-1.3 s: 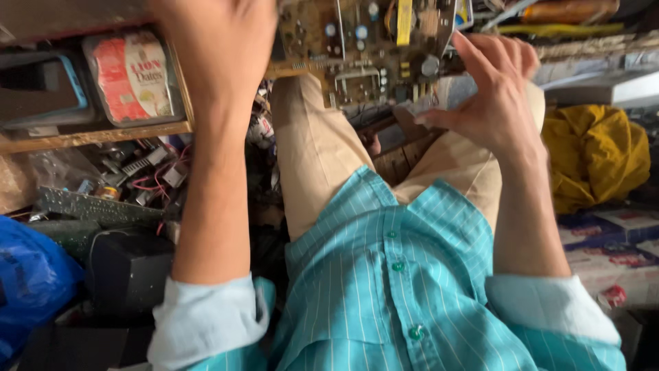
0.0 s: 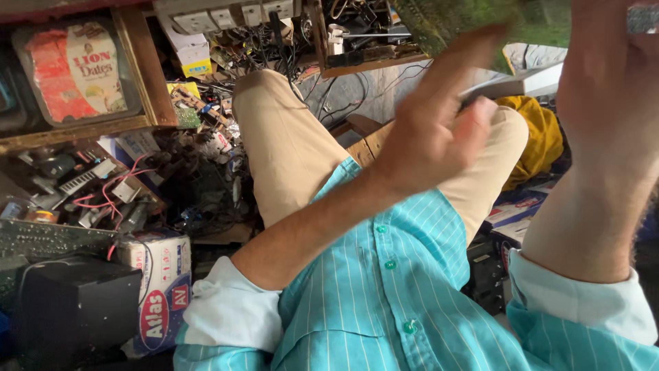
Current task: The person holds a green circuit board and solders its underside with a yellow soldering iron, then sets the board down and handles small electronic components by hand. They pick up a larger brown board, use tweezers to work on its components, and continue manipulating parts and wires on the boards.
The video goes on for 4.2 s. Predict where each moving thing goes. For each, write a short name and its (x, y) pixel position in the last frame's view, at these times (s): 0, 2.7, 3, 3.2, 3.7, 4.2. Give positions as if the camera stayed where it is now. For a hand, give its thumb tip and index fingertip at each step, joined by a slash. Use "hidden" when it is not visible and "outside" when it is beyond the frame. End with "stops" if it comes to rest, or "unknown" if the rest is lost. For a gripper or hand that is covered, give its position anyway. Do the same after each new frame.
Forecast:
large green and brown circuit board: (484, 23) (467, 39) (452, 27) (444, 28) (474, 46) (544, 27)
left hand: (464, 96)/(466, 38) outside outside outside outside outside

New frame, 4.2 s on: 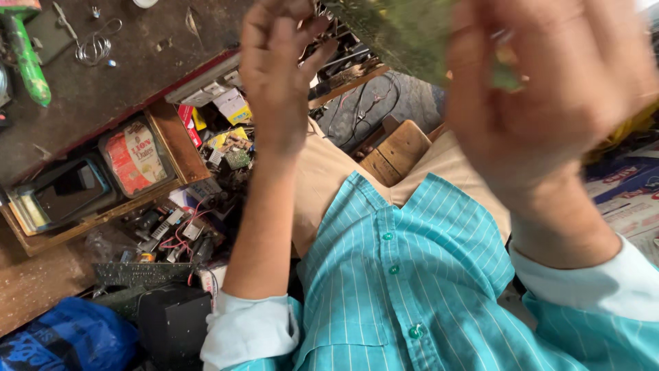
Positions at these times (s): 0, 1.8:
large green and brown circuit board: (417, 33) (347, 64)
left hand: (284, 32)/(289, 7) (295, 23)/(292, 33)
right hand: (493, 40)/(487, 20) (428, 77)/(440, 56)

